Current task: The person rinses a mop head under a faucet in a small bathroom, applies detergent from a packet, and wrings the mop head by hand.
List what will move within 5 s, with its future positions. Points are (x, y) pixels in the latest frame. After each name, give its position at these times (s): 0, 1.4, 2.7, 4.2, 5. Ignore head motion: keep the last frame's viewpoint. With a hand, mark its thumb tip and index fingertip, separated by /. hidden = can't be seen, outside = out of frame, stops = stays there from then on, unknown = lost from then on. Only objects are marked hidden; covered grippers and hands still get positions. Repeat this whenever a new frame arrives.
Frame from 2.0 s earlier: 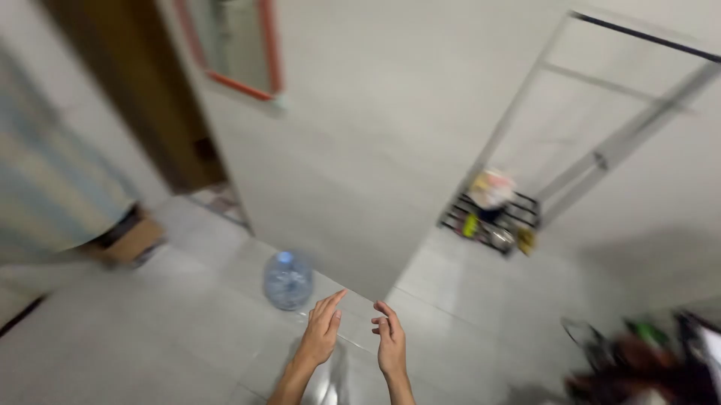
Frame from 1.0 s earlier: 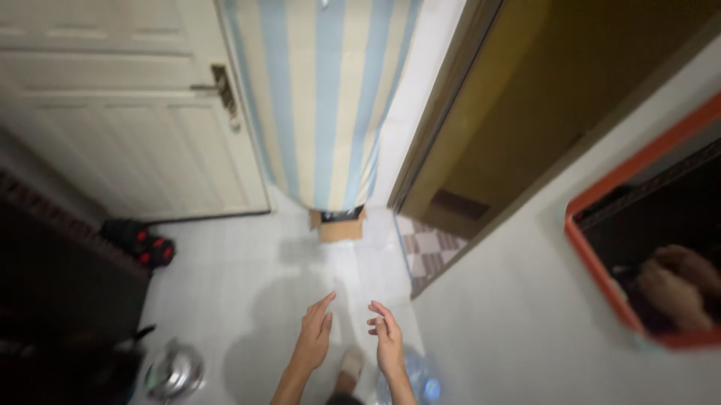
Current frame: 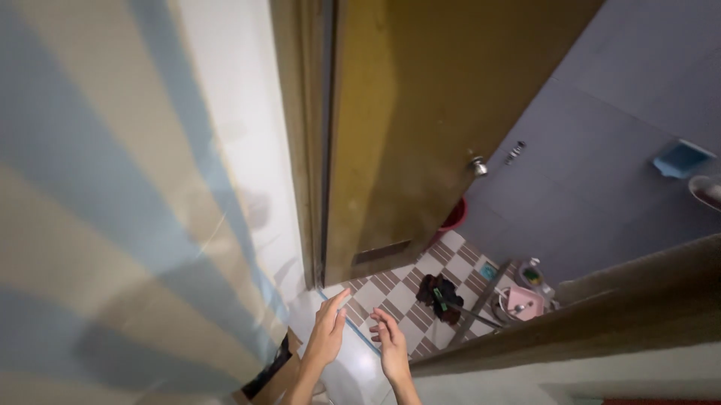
mop with green grip and dark head: (447, 304) (447, 304) (489, 291) (483, 216) (519, 226)
brown door with metal knob: (422, 129) (422, 129) (422, 129) (339, 132) (338, 267)
left hand: (342, 311)/(346, 291) (503, 201)/(503, 204) (582, 248)/(592, 248) (522, 153)/(507, 138) (547, 158)/(552, 154)
right hand: (381, 324)/(375, 311) (500, 214)/(497, 211) (558, 263)/(572, 270) (526, 144)/(527, 141) (583, 161)/(584, 168)

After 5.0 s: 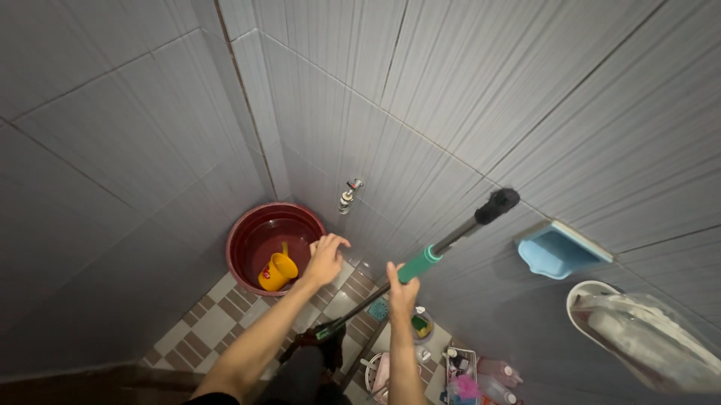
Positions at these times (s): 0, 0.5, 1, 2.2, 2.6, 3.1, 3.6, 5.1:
mop with green grip and dark head: (366, 303) (340, 300) (344, 272) (366, 268) (354, 350) stops
red plastic basin: (276, 247) (276, 247) (276, 247) (276, 247) (276, 247) (269, 233) (267, 238) (211, 260)
left hand: (339, 255)/(348, 245) (361, 283)/(366, 255) (337, 255)/(347, 243) (348, 260)/(356, 257) (278, 229)/(279, 225) (246, 267)/(222, 265) (245, 277)/(239, 276) (316, 196)/(315, 186)
right hand: (390, 266)/(393, 276) (348, 246)/(353, 259) (371, 232)/(376, 244) (412, 262)/(425, 270) (329, 232)/(329, 232) (310, 236)/(315, 230) (313, 248)/(318, 243) (349, 220)/(352, 215)

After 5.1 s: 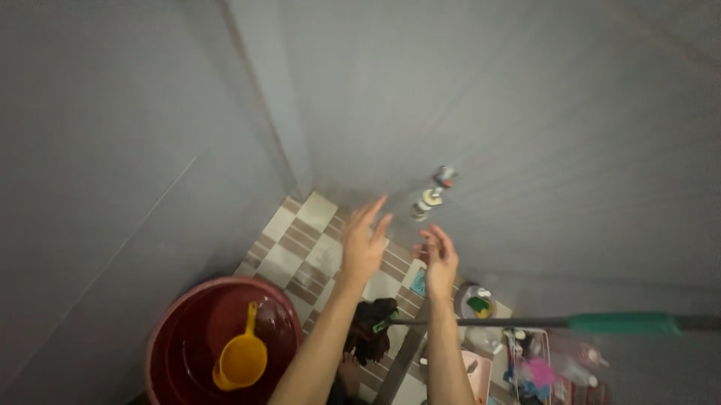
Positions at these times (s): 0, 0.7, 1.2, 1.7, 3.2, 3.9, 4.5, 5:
mop with green grip and dark head: (411, 323) (453, 315) (476, 272) (419, 258) (368, 264) (369, 271) (356, 280) (355, 284)
left hand: (389, 219)/(383, 198) (456, 177)/(459, 168) (455, 179)/(455, 171) (454, 183)/(453, 170) (356, 245)/(357, 241) (337, 254)/(337, 253) (338, 249)/(336, 246) (337, 262)/(323, 256)
right hand: (433, 238)/(432, 226) (512, 290)/(514, 292) (555, 266)/(544, 270) (444, 228)/(442, 232) (386, 269)/(379, 266) (388, 270)/(399, 264) (367, 270)/(389, 264) (371, 258)/(390, 264)

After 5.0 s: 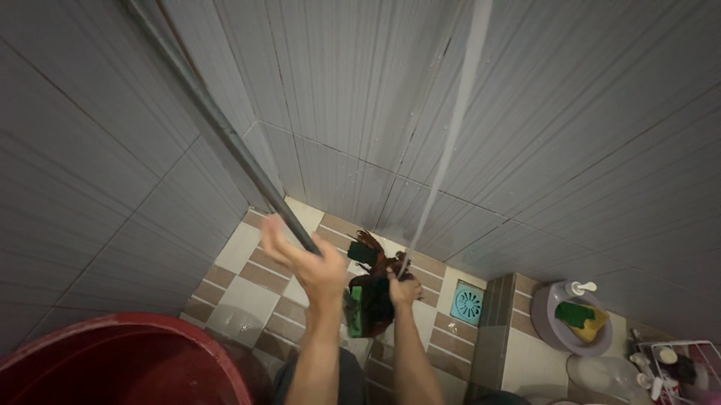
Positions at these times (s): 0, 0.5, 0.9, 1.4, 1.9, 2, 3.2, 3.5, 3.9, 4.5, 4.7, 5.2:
mop with green grip and dark head: (363, 301) (382, 292) (384, 284) (379, 287) (362, 267) (363, 267) (382, 253) (385, 253) (383, 248) (402, 243) (394, 245) (366, 240)
left hand: (310, 234)/(273, 217) (397, 257)/(377, 249) (382, 261)/(379, 253) (394, 258)/(388, 256) (392, 243)/(386, 246) (393, 244)/(390, 254) (388, 257)/(394, 264) (390, 259)/(396, 261) (383, 252)/(395, 253) (403, 252)/(418, 263) (400, 252)/(412, 258) (380, 249)/(377, 249)
right hand: (384, 266)/(415, 272) (395, 272)/(399, 270) (406, 277)/(392, 269) (394, 260)/(390, 255) (399, 266)/(394, 260) (401, 267)/(397, 261) (409, 254)/(407, 250) (413, 255)/(411, 264) (416, 248)/(403, 254) (416, 260)/(414, 260) (413, 260)/(420, 262) (390, 260)/(388, 259)

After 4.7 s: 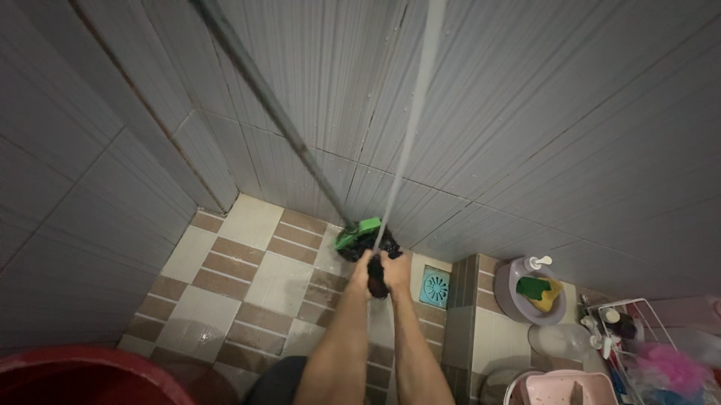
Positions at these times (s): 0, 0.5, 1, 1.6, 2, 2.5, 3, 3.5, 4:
mop with green grip and dark head: (363, 239) (333, 236) (344, 236) (351, 247) (366, 240) (336, 234) (344, 237) (339, 250) (339, 270)
left hand: (369, 245)/(382, 251) (348, 244)/(345, 244) (358, 247)/(360, 249) (352, 251)/(371, 249) (367, 247)/(385, 249) (351, 233)/(354, 234) (351, 240)/(356, 249) (355, 246)/(368, 241) (350, 259)/(361, 264)
right hand: (383, 252)/(390, 254) (360, 255)/(358, 254) (371, 252)/(373, 254) (380, 252)/(378, 254) (398, 247)/(382, 250) (382, 250)/(379, 239) (378, 246)/(379, 245) (369, 248)/(373, 253) (367, 256)/(375, 255)

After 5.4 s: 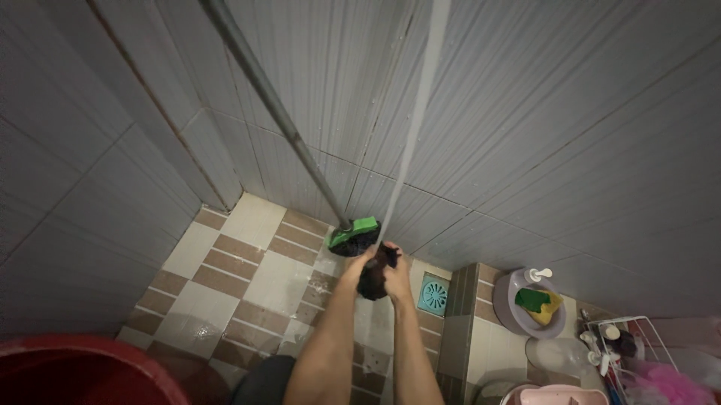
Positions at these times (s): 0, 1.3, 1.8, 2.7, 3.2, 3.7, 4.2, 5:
mop with green grip and dark head: (355, 235) (342, 218) (318, 216) (327, 221) (321, 227) (329, 261) (316, 266) (316, 266)
left hand: (370, 244)/(377, 247) (360, 237)/(346, 229) (337, 229)/(329, 228) (342, 235)/(336, 229) (335, 235)/(325, 235) (321, 244)/(299, 254) (354, 246)/(360, 242) (352, 106)/(384, 121)
right hand: (383, 257)/(385, 243) (339, 268)/(346, 265) (321, 269)/(325, 249) (327, 278)/(326, 269) (328, 278)/(329, 270) (321, 288)/(327, 277) (377, 270)/(372, 273) outside

